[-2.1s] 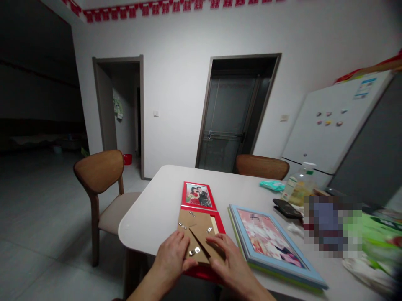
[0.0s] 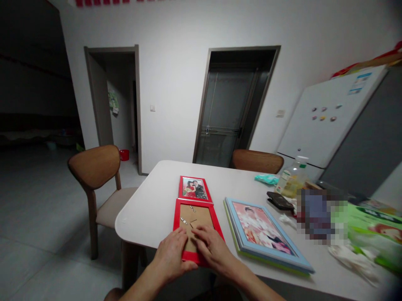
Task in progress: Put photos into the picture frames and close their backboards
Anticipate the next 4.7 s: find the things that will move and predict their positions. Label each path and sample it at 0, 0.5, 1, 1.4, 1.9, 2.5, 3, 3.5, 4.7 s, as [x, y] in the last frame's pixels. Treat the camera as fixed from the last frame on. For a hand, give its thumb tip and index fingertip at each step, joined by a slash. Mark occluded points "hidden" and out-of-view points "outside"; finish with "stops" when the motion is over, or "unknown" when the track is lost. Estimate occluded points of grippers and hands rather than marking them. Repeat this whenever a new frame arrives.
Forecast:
red picture frame with purple wedding photo: [198, 231] [198, 230] [198, 232] [199, 232] [208, 209] [263, 223] [264, 226] stops
red picture frame for red-dress couple photo: [195, 189] [195, 189] [195, 189] [195, 189] [195, 189] [195, 189] [195, 189] [193, 199] [186, 216]
left hand: [196, 270]/[189, 236] [194, 270]/[191, 237] [193, 270]/[188, 238] [204, 276]/[202, 244] [213, 214]/[210, 211] [250, 238]/[239, 219] [205, 223]/[199, 209] [192, 230]/[192, 210] [167, 228]/[165, 216]
right hand: [198, 239]/[190, 235] [185, 227]/[183, 229] [193, 205]/[194, 207] [198, 200]/[197, 204] [211, 215]/[205, 211] [276, 218]/[272, 212] [214, 207]/[210, 198] [197, 217]/[191, 212] [188, 228]/[187, 215]

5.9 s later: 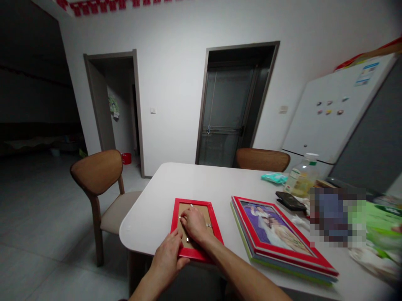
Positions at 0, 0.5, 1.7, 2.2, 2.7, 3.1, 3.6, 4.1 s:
red picture frame for red-dress couple photo: [195, 228] [194, 229] [200, 232] [198, 230] [198, 224] [202, 224] [203, 234] [202, 232]
brown backboard with stand: [195, 227] [195, 227] [198, 223] [161, 219] [151, 224] [147, 224] stops
photo of couple in red dress and dark suit: hidden hidden hidden [198, 228] [197, 221] [189, 205] [172, 229] [172, 228]
left hand: [184, 260]/[184, 235] [185, 260]/[184, 235] [187, 254]/[185, 227] [148, 223]/[149, 212] [162, 227]/[161, 212] [192, 223]/[199, 208] [150, 235]/[148, 224] [170, 257]/[179, 234]
right hand: [182, 216]/[181, 218] [190, 211]/[186, 210] [207, 231]/[203, 220] [212, 225]/[211, 214] [216, 216]/[218, 204] [210, 214]/[216, 200] [220, 227]/[218, 216] [197, 229]/[194, 216]

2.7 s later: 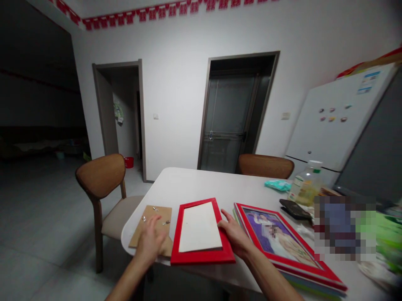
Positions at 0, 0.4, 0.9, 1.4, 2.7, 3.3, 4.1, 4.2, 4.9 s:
red picture frame for red-dress couple photo: [200, 231] [204, 231] [205, 242] [204, 240] [204, 240] [203, 239] [204, 238] [204, 238] [200, 235]
brown backboard with stand: [154, 229] [151, 228] [151, 228] [151, 228] [151, 228] [151, 228] [150, 230] [157, 226] [200, 234]
photo of couple in red dress and dark suit: [200, 227] [192, 211] [174, 235] [174, 234] [203, 233] [201, 237] [203, 236] [203, 236] hidden
left hand: [165, 233]/[163, 218] [194, 229]/[201, 214] [152, 241]/[150, 230] [171, 264]/[181, 241] [189, 259]/[191, 242] [201, 273]/[199, 253] [141, 253]/[145, 238] [148, 248]/[152, 232] [202, 266]/[197, 247]
right hand: [218, 223]/[220, 211] [213, 221]/[218, 207] [223, 235]/[221, 224] [199, 236]/[196, 223] [214, 223]/[209, 220] [210, 229]/[213, 225] [161, 245]/[160, 225] [172, 240]/[167, 224] [215, 250]/[209, 241]

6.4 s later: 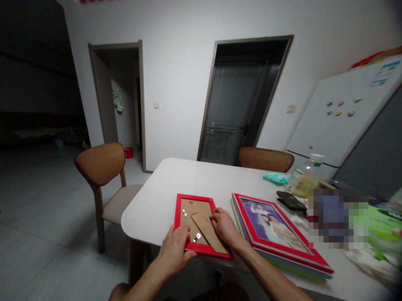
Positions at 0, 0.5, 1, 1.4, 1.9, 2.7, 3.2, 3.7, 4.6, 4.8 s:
red picture frame with purple wedding photo: [276, 228] [276, 228] [276, 228] [276, 228] [276, 228] [276, 228] [276, 228] [276, 228] [223, 217] [202, 199]
red picture frame for red-dress couple photo: [199, 223] [199, 224] [198, 223] [199, 223] [199, 223] [197, 225] [197, 220] [263, 203] [228, 194] [205, 181]
photo of couple in red dress and dark suit: hidden hidden hidden hidden hidden hidden hidden [263, 201] [228, 193] [205, 180]
stack of blue and green picture frames: [274, 262] [274, 262] [274, 262] [274, 262] [274, 262] [274, 262] [274, 262] [274, 262] [228, 221] [205, 203]
left hand: [194, 253]/[193, 235] [194, 255]/[193, 234] [195, 255]/[193, 232] [196, 255]/[193, 233] [194, 255]/[193, 232] [194, 257]/[192, 231] [194, 250]/[199, 229] [243, 212]/[232, 200] [211, 217]/[211, 199] [190, 200]/[192, 188]
right hand: [212, 218]/[208, 221] [214, 219]/[211, 221] [203, 231]/[197, 230] [199, 241]/[193, 244] [185, 213]/[185, 219] [193, 198]/[195, 196] [220, 202]/[217, 201] unknown

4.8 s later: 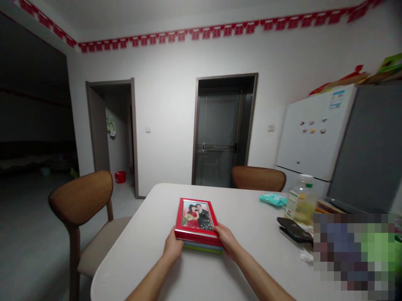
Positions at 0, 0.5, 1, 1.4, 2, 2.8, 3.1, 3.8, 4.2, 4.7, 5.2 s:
red picture frame with purple wedding photo: [197, 238] [194, 233] [187, 220] stops
red picture frame for red-dress couple photo: [197, 217] [193, 214] [184, 244] [184, 244] [188, 220] outside outside [199, 283] [197, 283] stops
brown backboard with stand: hidden hidden hidden hidden hidden outside [200, 300] [194, 279] stops
photo of couple in red dress and dark suit: [197, 216] [193, 213] [186, 237] [186, 237] [189, 218] hidden hidden hidden hidden hidden hidden
stack of blue and green picture frames: [200, 247] [194, 240] [181, 260] stops
right hand: [212, 226]/[206, 223] [207, 213]/[211, 204] [200, 212]/[208, 178] [206, 188]/[202, 211] [191, 240]/[188, 233] [233, 300]/[228, 271] [224, 289]/[216, 269] [219, 272]/[212, 263] [214, 263]/[213, 261] outside [181, 268]/[180, 265]

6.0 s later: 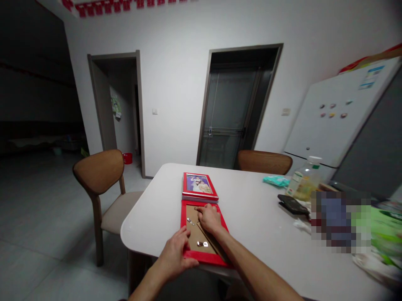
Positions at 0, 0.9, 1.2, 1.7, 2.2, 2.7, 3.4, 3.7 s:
red picture frame for red-dress couple photo: [205, 232] [211, 236] [211, 236] [208, 234] [209, 229] [215, 237] [216, 241] [218, 240]
brown backboard with stand: [202, 231] [193, 221] [173, 220] [159, 227] [155, 226] stops
photo of couple in red dress and dark suit: hidden hidden [205, 230] [205, 230] [208, 222] [181, 226] [184, 232] [183, 230]
left hand: [196, 269]/[192, 253] [184, 227]/[181, 215] [160, 221]/[159, 211] [163, 228]/[163, 215] [220, 252]/[209, 221] [168, 228]/[165, 217] [181, 262]/[189, 236] [176, 253]/[188, 238]
right hand: [200, 212]/[198, 208] [197, 223]/[193, 215] [208, 224]/[207, 215] [225, 230]/[222, 217] [223, 219]/[217, 206] [233, 229]/[228, 221] [228, 229]/[225, 220] [202, 234]/[196, 228]

